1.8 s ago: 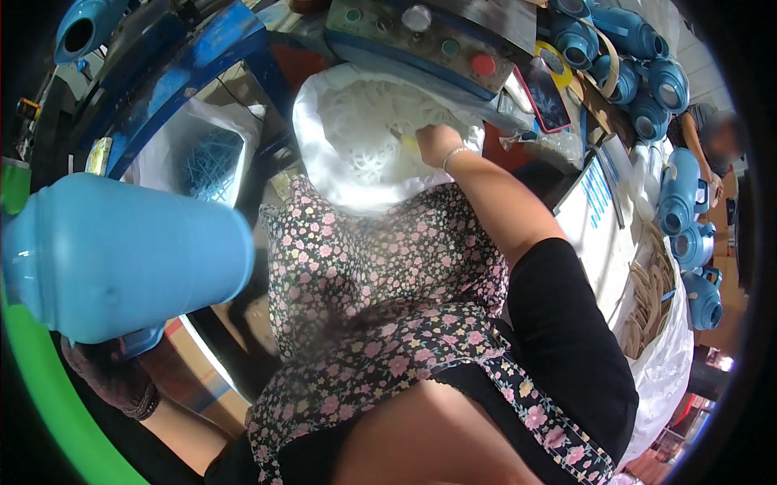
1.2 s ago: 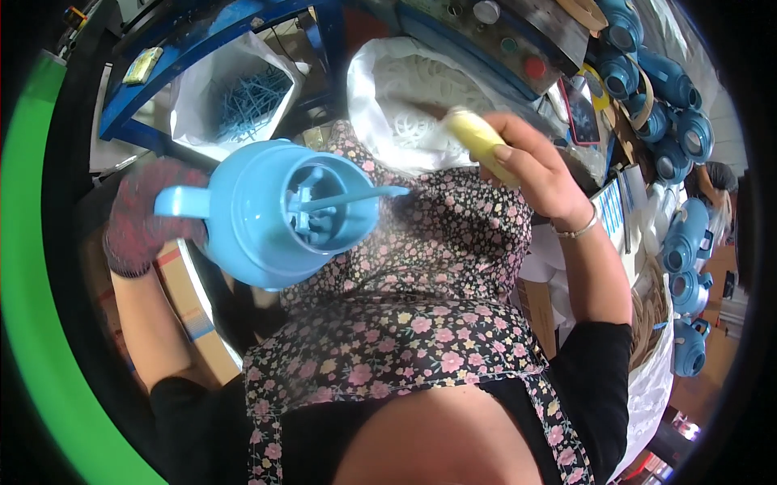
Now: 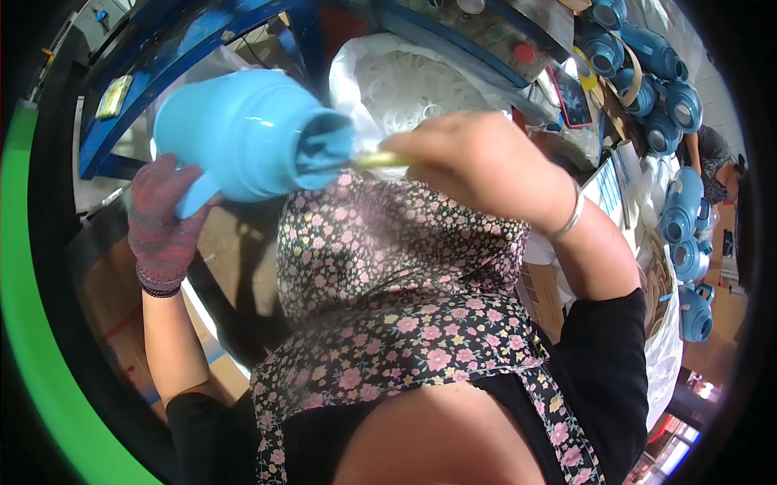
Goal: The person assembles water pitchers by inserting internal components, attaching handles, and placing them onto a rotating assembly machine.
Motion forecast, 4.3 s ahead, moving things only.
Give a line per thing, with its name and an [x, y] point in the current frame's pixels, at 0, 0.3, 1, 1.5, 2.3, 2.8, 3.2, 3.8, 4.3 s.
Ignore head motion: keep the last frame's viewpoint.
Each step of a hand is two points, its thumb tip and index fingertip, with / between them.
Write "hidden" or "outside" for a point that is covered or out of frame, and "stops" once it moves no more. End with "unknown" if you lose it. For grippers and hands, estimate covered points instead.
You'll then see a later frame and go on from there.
blue plastic pitcher: [249, 136] [200, 104] [255, 111] [511, 275] [517, 275] [505, 231] [415, 9] hidden hidden
blue plastic pitcher: hidden hidden hidden hidden hidden hidden hidden [146, 222] [107, 212]
yellow-handled knife: [376, 159] [446, 119] stops
white gasket ring: hidden hidden [462, 47] [555, 233] [508, 258] hidden hidden hidden hidden
left hand: [207, 197]/[191, 168] [158, 164]/[140, 144] [170, 250]/[176, 201] [448, 308]/[526, 208] [456, 286]/[489, 276] [485, 143]/[525, 68] outside [109, 323]/[105, 312] [100, 270]/[83, 254]
right hand: [420, 165]/[399, 151] [446, 131]/[443, 120] [461, 67]/[455, 71] [569, 295]/[573, 274] [557, 309]/[557, 291] [562, 254]/[590, 230] [569, 117]/[535, 89] unknown

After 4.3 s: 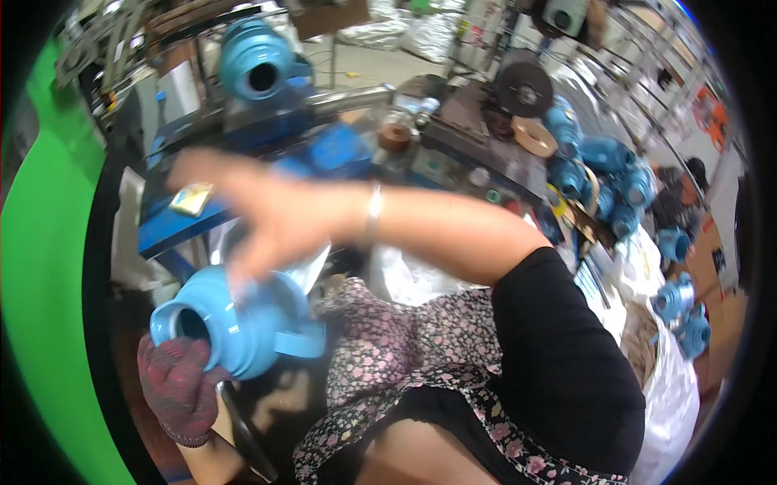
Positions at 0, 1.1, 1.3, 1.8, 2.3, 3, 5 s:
blue plastic pitcher: [237, 321] [508, 126] [526, 88] [501, 97] [501, 97] [501, 97] [540, 336]
beige curved handle: hidden hidden hidden hidden hidden [616, 319] [578, 241]
left hand: [211, 371]/[201, 352] [403, 315]/[404, 297] [402, 309]/[407, 292] [383, 306]/[385, 295] [390, 292]/[387, 279] [395, 295]/[386, 285] [520, 355]/[526, 309]
right hand: [236, 286]/[185, 178] [522, 173]/[496, 171] [537, 100]/[517, 100] [520, 201]/[508, 195] [487, 395]/[491, 393] [627, 324]/[630, 317] [567, 252]/[559, 258]

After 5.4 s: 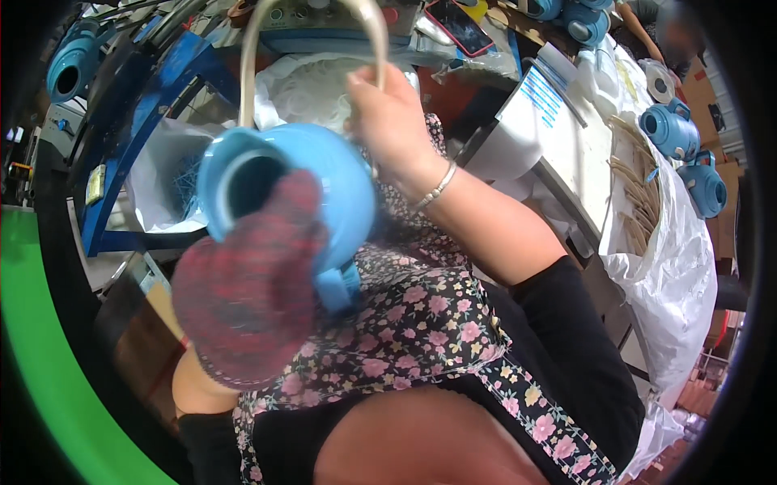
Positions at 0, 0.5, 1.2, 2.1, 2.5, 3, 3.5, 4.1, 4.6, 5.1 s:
blue plastic pitcher: [291, 200] [288, 243] [259, 231] [625, 45] [635, 54] stops
blue plastic pitcher: hidden hidden hidden hidden [202, 350] [168, 345] [174, 313] [204, 141] [248, 98] [208, 104]
beige curved handle: [316, 10] [251, 40] [245, 38] hidden hidden hidden hidden hidden hidden hidden
barcode sticker: hidden hidden hidden hidden hidden hidden hidden [534, 118] [535, 120] [264, 107]
left hand: [298, 239]/[292, 179] [240, 168]/[247, 141] [233, 146]/[241, 132] [192, 205]/[188, 193] [253, 297]/[239, 292] [198, 335]/[197, 338] [154, 333]/[152, 336] [163, 249]/[172, 219] [236, 202]/[237, 176] [283, 206]/[282, 180]
right hand: [346, 77]/[345, 79] [345, 118]/[346, 106] [369, 54]/[341, 76] [632, 96]/[629, 101] [529, 101]/[533, 92] [518, 119]/[516, 110] [492, 154]/[495, 151] [536, 124]/[538, 120] [534, 125]/[537, 119] [267, 100]/[272, 110]

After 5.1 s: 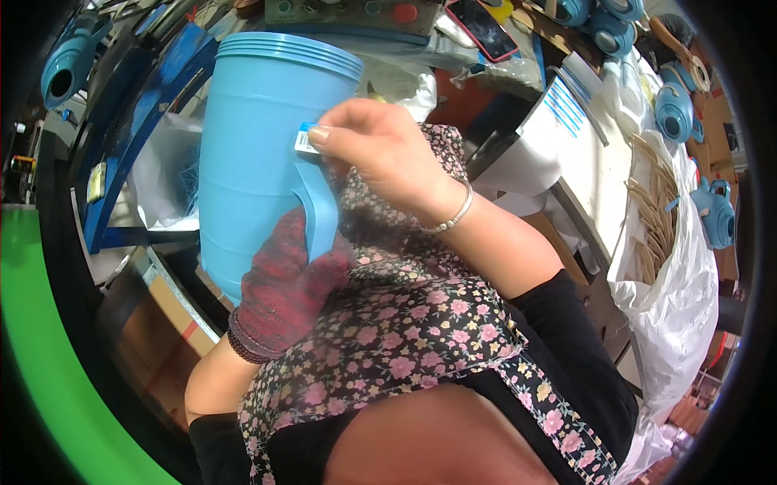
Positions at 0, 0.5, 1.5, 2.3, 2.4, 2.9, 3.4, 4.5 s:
blue plastic pitcher: [270, 164] [204, 179] [140, 314] [210, 324] [196, 314] [162, 243] [133, 201] [86, 200]
yellow-handled knife: [396, 109] [392, 106] hidden [290, 222] [332, 170] [311, 176] [377, 89] [374, 107]
barcode sticker: [308, 138] [199, 211] hidden hidden hidden hidden hidden hidden
left hand: [336, 254]/[328, 220] [242, 326]/[229, 277] [123, 411]/[116, 390] [190, 318]/[182, 288] [190, 315]/[171, 288] [183, 287]/[158, 276] [131, 261]/[110, 252] [97, 267]/[83, 264]
right hand: [315, 133]/[317, 141] [374, 116]/[388, 118] [368, 129]/[364, 103] [313, 211]/[294, 204] [325, 190]/[305, 176] [330, 189]/[287, 179] [378, 99]/[371, 85] [402, 104]/[403, 95]

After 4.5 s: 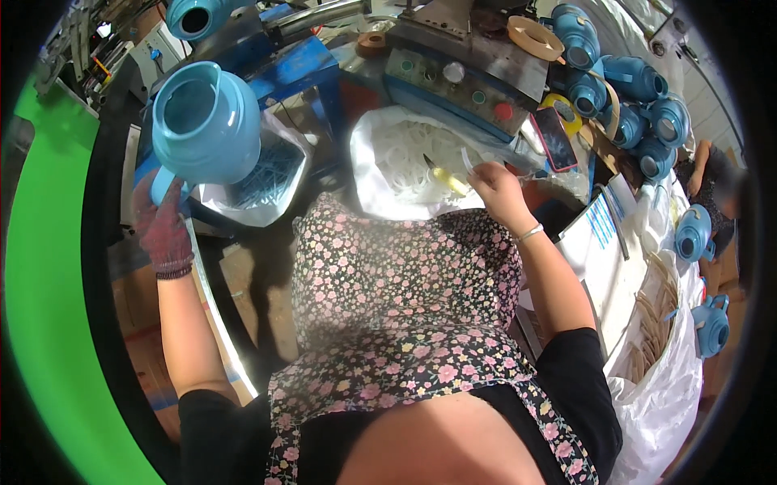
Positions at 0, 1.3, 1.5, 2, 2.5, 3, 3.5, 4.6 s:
blue plastic pitcher: [200, 15] [200, 15] [200, 15] [200, 15] outside [168, 22] [203, 251] [241, 182]
blue plastic pitcher: [206, 125] [463, 269] [467, 280] [477, 291] [439, 64] [371, 22] [196, 9] outside
white gasket ring: [467, 161] [464, 264] hidden hidden hidden hidden hidden hidden
left hand: [174, 183]/[160, 174] [454, 308]/[472, 270] [449, 337]/[469, 305] [445, 322]/[463, 293] [221, 41]/[214, 5] [170, 89]/[163, 69] [141, 303]/[132, 297] [131, 109]/[115, 75]
right hand: [469, 178]/[471, 172] [499, 301]/[495, 285] [503, 312]/[504, 301] [492, 343]/[515, 304] [561, 175]/[531, 158] [463, 59]/[448, 65] [195, 6]/[215, 20] [262, 111]/[301, 1]

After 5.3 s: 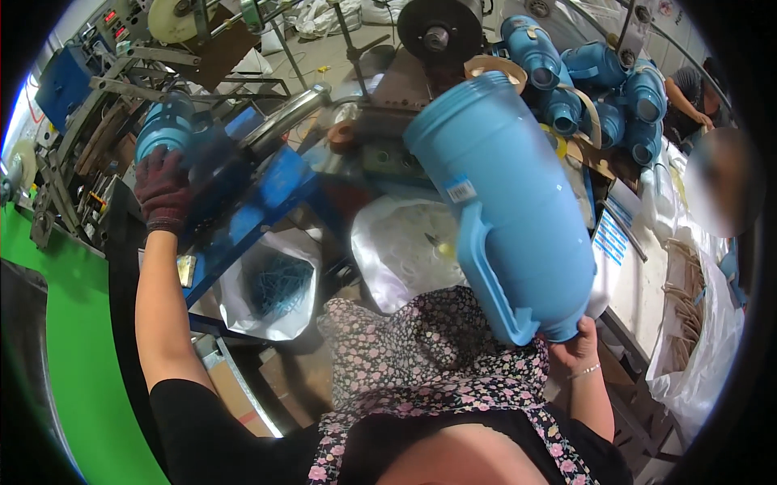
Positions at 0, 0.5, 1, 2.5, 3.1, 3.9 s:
blue plastic pitcher: [510, 206] [455, 117] [435, 35] [296, 135] stops
beige curved handle: hidden hidden hidden hidden [618, 247] [601, 229]
left hand: [180, 175]/[177, 155] [366, 325]/[357, 298] [363, 334]/[356, 328] [297, 359]/[293, 355] [305, 356]/[301, 354] [280, 280]/[279, 259]
right hand: [576, 318]/[551, 291] [527, 226]/[496, 212] [448, 51]/[427, 59] [604, 237]/[607, 236] [617, 264]/[624, 268] [617, 255]/[615, 247]

